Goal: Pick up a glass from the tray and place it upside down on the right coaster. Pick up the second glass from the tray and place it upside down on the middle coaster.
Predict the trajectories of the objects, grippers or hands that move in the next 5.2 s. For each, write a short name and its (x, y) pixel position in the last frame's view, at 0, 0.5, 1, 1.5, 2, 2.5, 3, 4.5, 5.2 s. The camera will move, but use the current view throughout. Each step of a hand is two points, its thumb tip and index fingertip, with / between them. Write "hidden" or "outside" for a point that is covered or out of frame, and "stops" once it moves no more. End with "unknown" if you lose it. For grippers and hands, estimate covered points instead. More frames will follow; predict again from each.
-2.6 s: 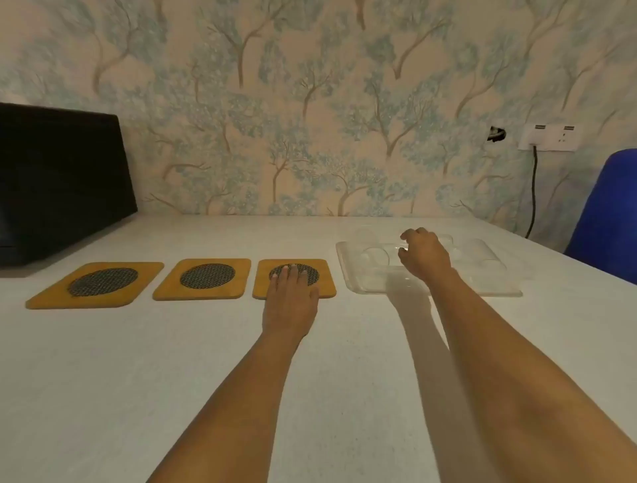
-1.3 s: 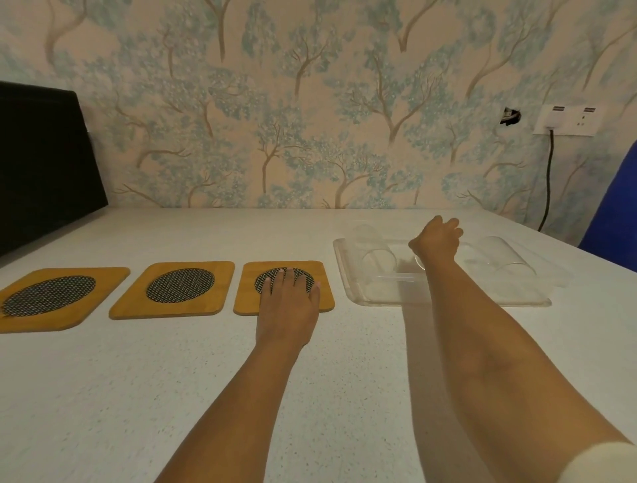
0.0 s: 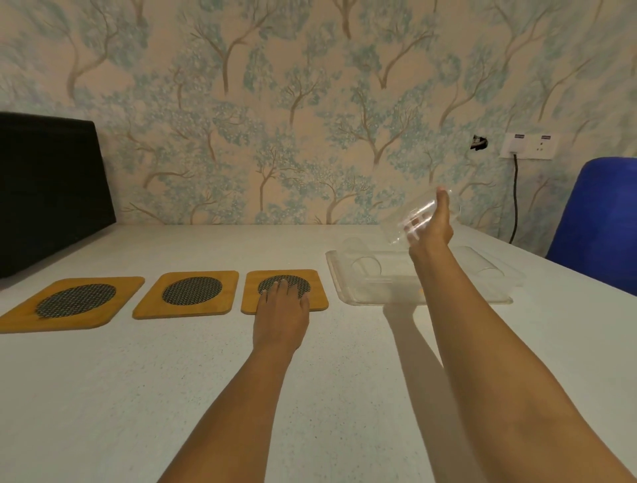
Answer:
clear drinking glass: (417, 216) (372, 240) (351, 253) (319, 261) (276, 242) (276, 245) (281, 252) (281, 259) (281, 263)
left hand: (302, 292)/(293, 282) (281, 318)/(269, 301) (272, 329)/(261, 303) (321, 293)/(288, 230) (298, 251)/(255, 228) (298, 246)/(260, 231) (301, 255)/(266, 241) (303, 269)/(252, 252) (332, 310)/(315, 286)
right hand: (434, 187)/(424, 207) (384, 214)/(385, 230) (344, 220)/(347, 240) (297, 247)/(335, 239) (335, 279)/(339, 271) (331, 307)/(335, 306) (331, 308)/(335, 308) (331, 307)/(335, 307) (385, 281)/(383, 273)

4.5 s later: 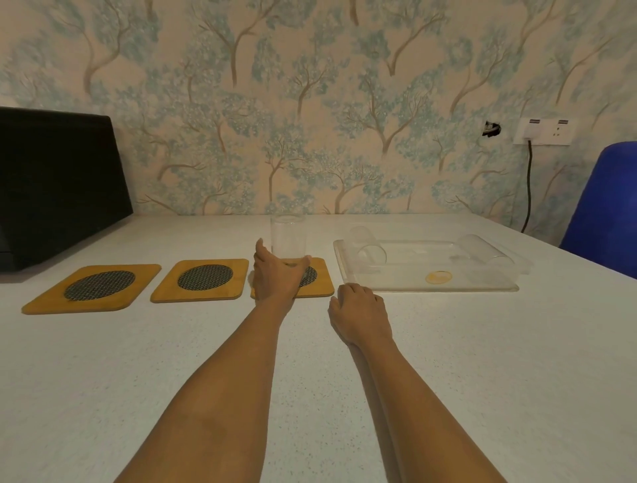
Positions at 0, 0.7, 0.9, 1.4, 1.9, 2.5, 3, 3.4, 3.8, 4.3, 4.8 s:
clear drinking glass: (485, 253) (485, 253) (485, 253) (484, 250) (472, 248) (474, 220) (397, 243) (334, 238) (271, 235) (234, 232) (213, 245)
left hand: (309, 257)/(261, 241) (336, 296)/(320, 273) (343, 292)/(331, 275) (353, 279)/(341, 271) (352, 279)/(341, 273) (345, 288)/(334, 276) (283, 309)/(275, 293) (235, 324)/(225, 302) (221, 328)/(211, 306) (223, 325)/(213, 309) (221, 323)/(210, 311)
right hand: (336, 293)/(341, 293) (388, 267)/(387, 260) (429, 249)/(433, 240) (470, 257)/(490, 246) (463, 256)/(489, 238) (482, 193)/(480, 212) (417, 209)/(407, 234) (328, 215)/(334, 228) (260, 208)/(280, 224) (221, 221)/(266, 202) (190, 220)/(233, 207)

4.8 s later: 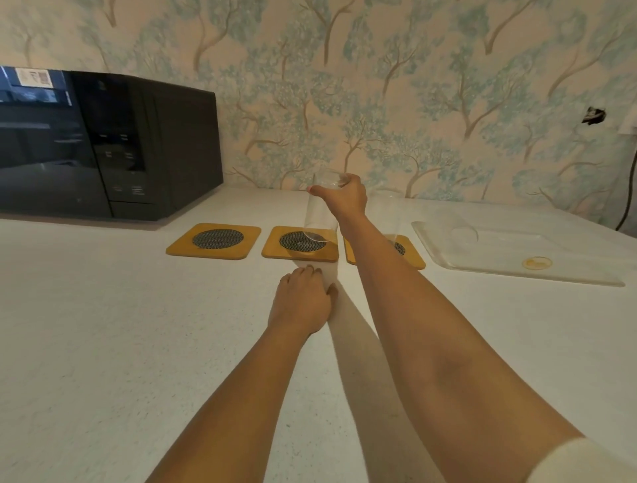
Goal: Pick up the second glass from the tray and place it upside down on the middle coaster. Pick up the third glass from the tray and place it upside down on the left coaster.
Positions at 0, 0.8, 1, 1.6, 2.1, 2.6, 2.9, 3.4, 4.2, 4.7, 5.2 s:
clear drinking glass: (323, 210) (306, 218) stops
clear drinking glass: (455, 228) (455, 228) (455, 228) (455, 228) (455, 228) (455, 228) (454, 226) (451, 223) (472, 196) (447, 177) (356, 184)
left hand: (332, 279)/(316, 269) (323, 289)/(317, 266) (319, 287)/(314, 268) (322, 278)/(314, 266) (330, 281)/(316, 268) (348, 278)/(342, 260) (404, 277)/(391, 259) (431, 266)/(417, 250) (429, 267)/(415, 250) (390, 280)/(375, 257) (299, 286)/(288, 266)
right hand: (308, 185)/(339, 178) (287, 195)/(321, 185) (284, 201)/(327, 183) (292, 216)/(321, 196) (307, 220)/(331, 197) (393, 198)/(391, 185) (458, 184)/(458, 179) (444, 217)/(461, 227) (460, 196)/(494, 188) (435, 162)/(487, 153) (363, 145)/(375, 167)

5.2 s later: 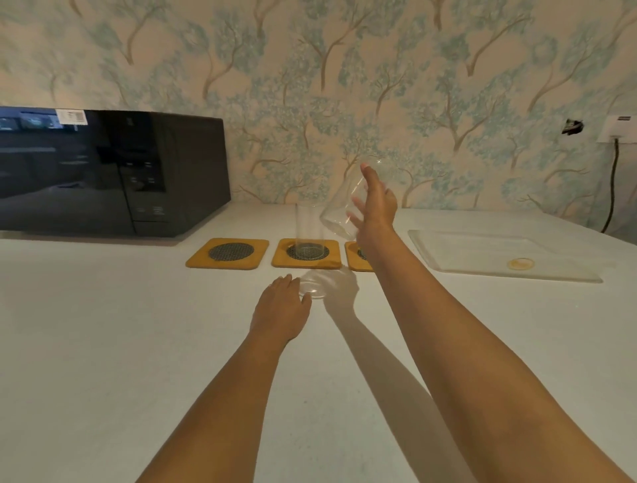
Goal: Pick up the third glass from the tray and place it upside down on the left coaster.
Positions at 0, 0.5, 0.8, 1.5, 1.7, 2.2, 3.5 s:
clear drinking glass: (353, 199) (284, 202) (259, 200) (239, 214) (232, 209) (233, 227) (229, 227)
left hand: (307, 291)/(296, 274) (257, 285)/(244, 272) (250, 282)/(237, 268) (246, 277)/(236, 274) stops
right hand: (358, 167)/(370, 183) (278, 167)/(288, 189) (241, 190)/(264, 200) (222, 215)/(242, 207) (222, 205)/(246, 184) (213, 210)/(240, 194) (213, 223)/(242, 195)

